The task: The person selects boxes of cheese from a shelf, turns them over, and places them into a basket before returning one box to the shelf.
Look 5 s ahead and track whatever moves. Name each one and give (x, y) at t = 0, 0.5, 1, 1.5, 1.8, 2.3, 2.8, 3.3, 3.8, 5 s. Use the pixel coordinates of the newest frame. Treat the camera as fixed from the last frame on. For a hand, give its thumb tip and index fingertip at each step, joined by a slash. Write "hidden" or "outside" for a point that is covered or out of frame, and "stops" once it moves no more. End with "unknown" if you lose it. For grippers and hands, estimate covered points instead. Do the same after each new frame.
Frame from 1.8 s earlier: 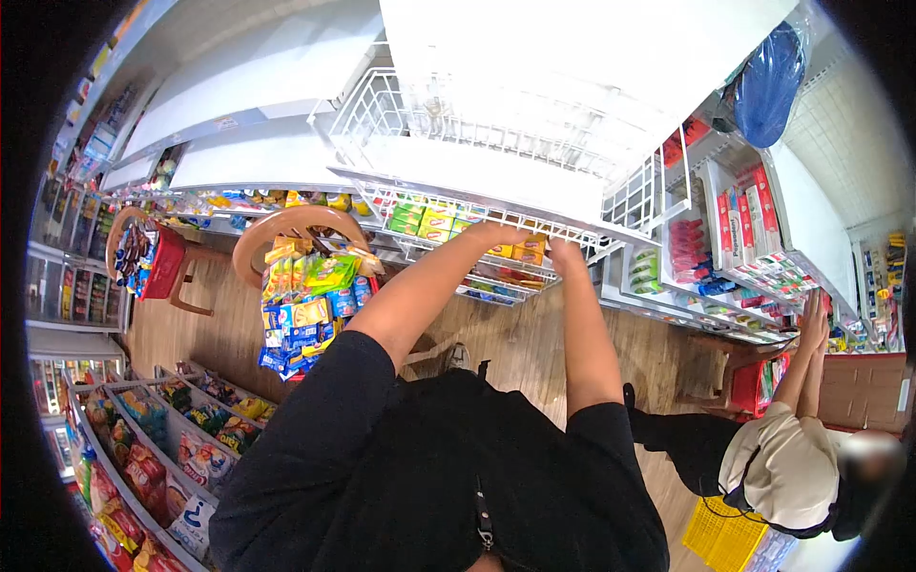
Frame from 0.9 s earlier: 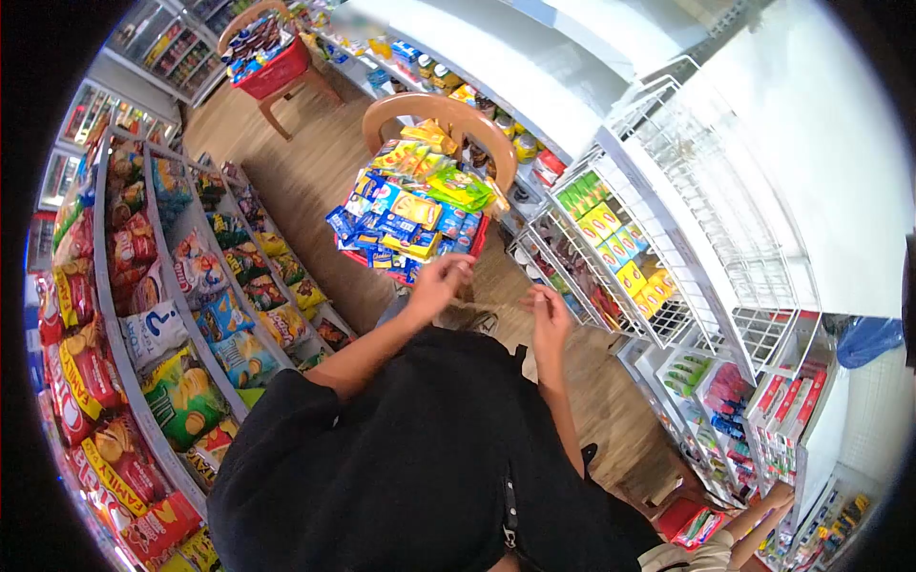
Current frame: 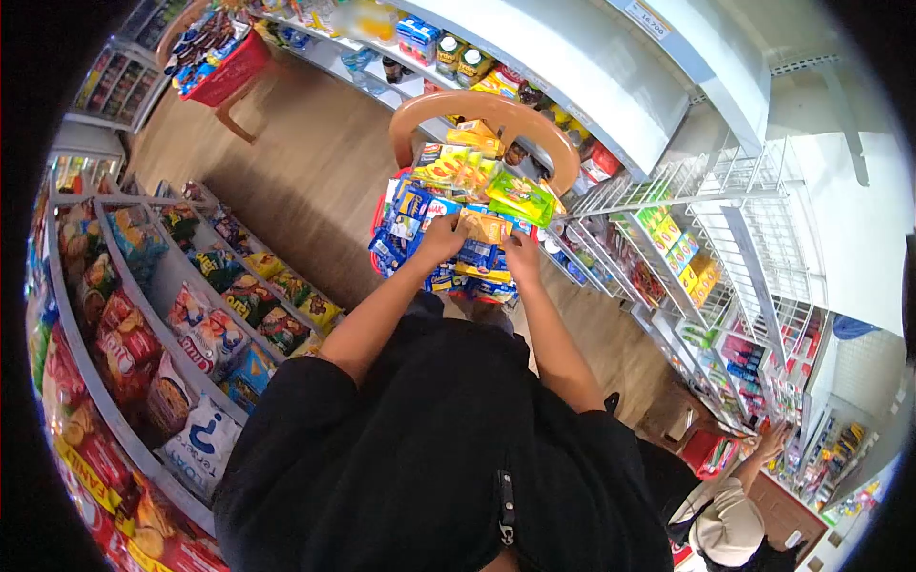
blue and yellow Shred cheese box: (481, 259) (491, 262) (492, 261) (504, 270) (537, 278) (584, 299) (601, 304) (641, 304) (677, 322) (712, 322)
left hand: (472, 220)/(466, 214) (471, 264)/(482, 241) (463, 256)/(476, 242) (460, 254)/(470, 242) (458, 254)/(468, 243) (567, 272)/(570, 258) (606, 301)/(598, 266) (635, 309)/(628, 269) (692, 335)/(694, 286) (708, 325)/(728, 318)
right hand: (502, 230)/(509, 230) (496, 280)/(515, 247) (502, 276)/(514, 247) (517, 286)/(531, 257) (554, 290)/(568, 270) (631, 268)/(603, 244) (674, 287)/(654, 261) (684, 327)/(680, 297) (677, 352)/(695, 334) (717, 331)/(732, 322)

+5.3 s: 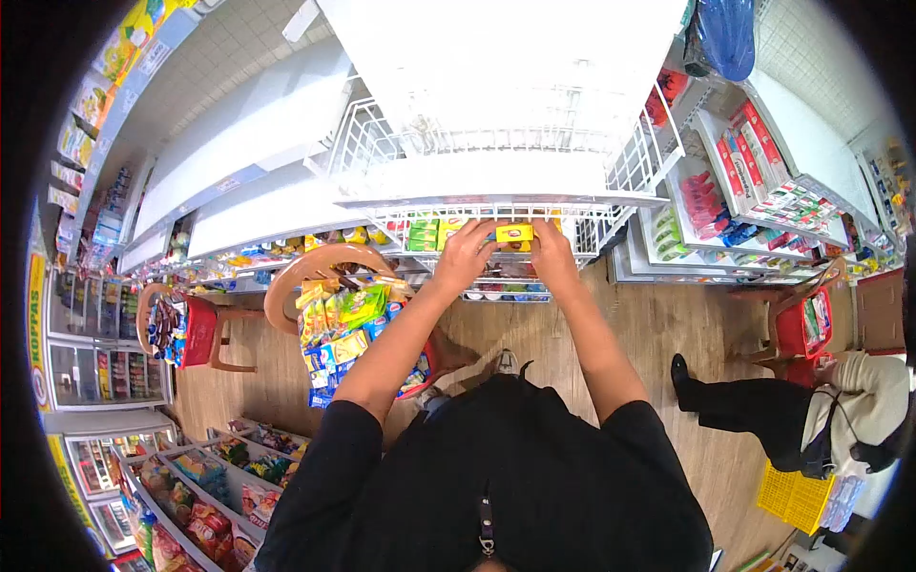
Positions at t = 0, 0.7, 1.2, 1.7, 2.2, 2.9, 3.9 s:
blue and yellow Shred cheese box: (364, 368) (364, 368) (364, 368) (364, 368) (358, 371) (367, 366) (349, 349)
left hand: (498, 239)/(503, 219) (497, 232)/(496, 223) (478, 245)/(484, 231) (375, 397)/(372, 391) (363, 377)/(372, 371) (357, 379)/(368, 378) (361, 369)/(354, 344)
right hand: (537, 234)/(532, 221) (525, 221)/(530, 207) (528, 245)/(532, 232) (416, 369)/(414, 355) (372, 356)/(387, 352) (387, 351)/(400, 348) (368, 329)/(363, 308)

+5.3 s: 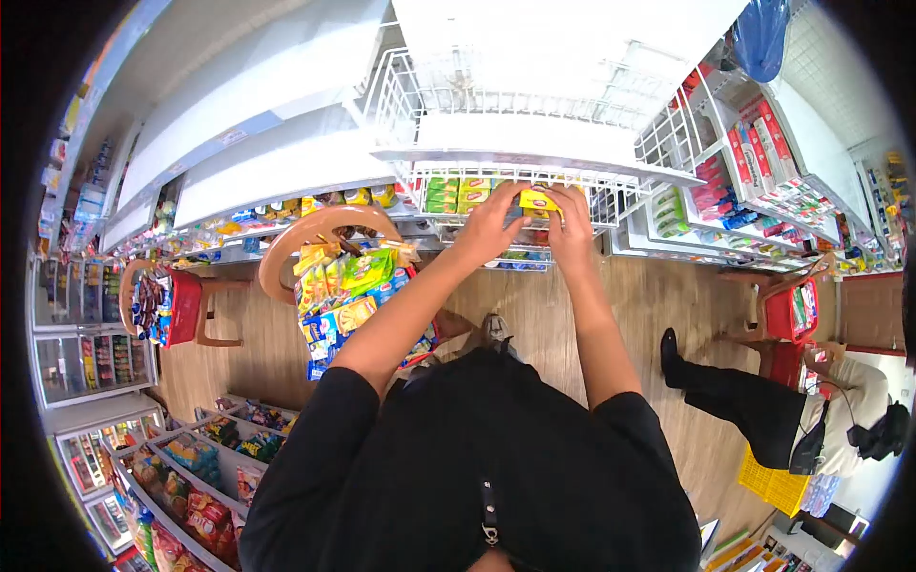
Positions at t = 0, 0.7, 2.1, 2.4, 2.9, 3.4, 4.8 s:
pale yellow cheese box: (355, 313) (355, 313) (355, 313) (357, 312) (346, 312) (333, 329) (548, 269)
left hand: (529, 218)/(526, 182) (524, 190)/(520, 170) (351, 346)/(343, 338) (335, 325)/(321, 315) (326, 322)/(315, 311) (320, 356)/(315, 324) (519, 288)/(524, 244)
right hand: (557, 205)/(549, 190) (562, 181)/(565, 167) (422, 317)/(422, 311) (373, 313)/(381, 302) (352, 317)/(360, 306) (338, 319)/(340, 305) (553, 277)/(570, 259)

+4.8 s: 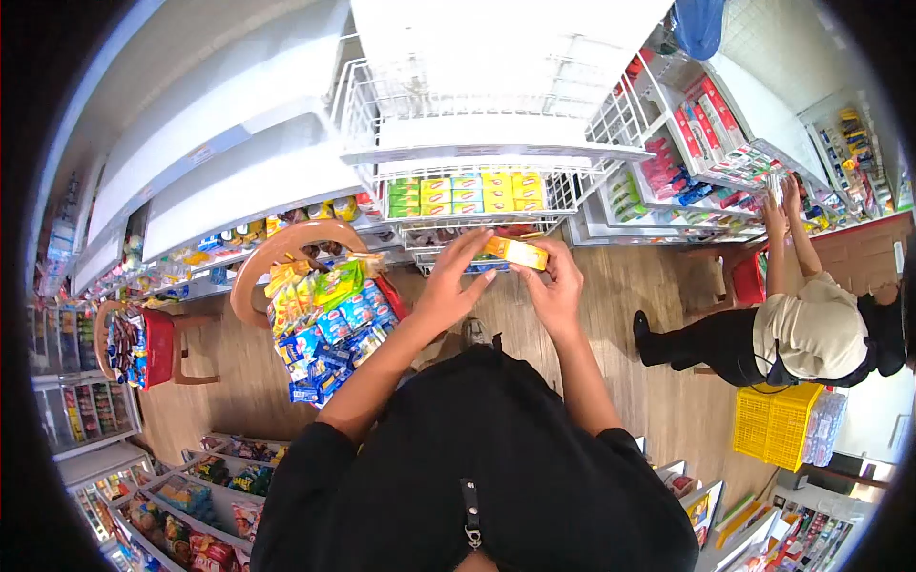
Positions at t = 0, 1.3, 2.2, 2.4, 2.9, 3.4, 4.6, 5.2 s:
pale yellow cheese box: (515, 253) (561, 196) hidden hidden hidden hidden hidden hidden
left hand: (490, 274)/(490, 231) (548, 216)/(555, 187) (544, 210)/(559, 182) (544, 214)/(555, 184) (544, 214)/(560, 185) (350, 350)/(341, 338) (271, 271)/(266, 271) (268, 283)/(263, 280)
right hand: (521, 259)/(535, 240) (573, 208)/(569, 187) (568, 213)/(563, 195) (565, 210)/(559, 196) (565, 214)/(560, 188) (434, 313)/(425, 293) (283, 280)/(275, 268) (295, 291)/(284, 281)

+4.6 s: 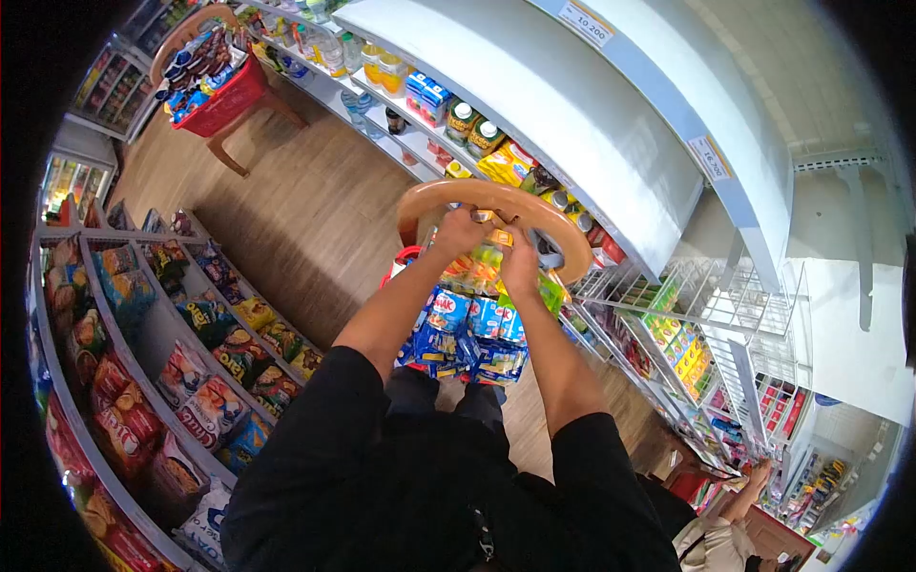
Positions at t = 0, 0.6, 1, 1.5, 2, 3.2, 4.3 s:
yellow Prochiz Gold cheese box: (495, 237) (509, 276) (526, 324) (538, 354) (538, 359) (492, 377) (589, 453)
golden yellow cheese box: (488, 220) (500, 240) (500, 259) (502, 293) (481, 338) (482, 350) (498, 388)
left hand: (498, 220)/(479, 203) (497, 237)/(480, 216) (489, 269)/(482, 239) (486, 304)/(487, 274) (471, 347)/(476, 314) (448, 354)/(451, 330) (549, 435)/(541, 399)
right hand: (503, 244)/(508, 226) (523, 283)/(528, 268) (534, 330)/(543, 321) (537, 361)/(552, 352) (539, 365)/(553, 357) (505, 372)/(514, 367) (582, 416)/(600, 380)

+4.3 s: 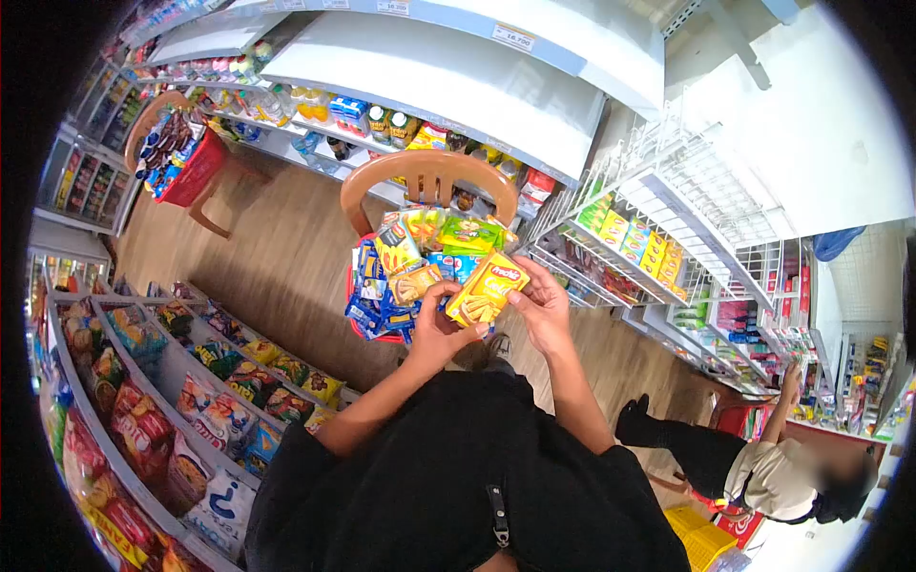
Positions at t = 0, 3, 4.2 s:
yellow Prochiz Gold cheese box: (487, 290) (712, 316) (714, 338)
left hand: (485, 324)/(460, 285) (680, 352)/(693, 349) (709, 347)/(711, 323)
right hand: (507, 292)/(516, 256) (709, 321)/(724, 319) (728, 348)/(731, 321)

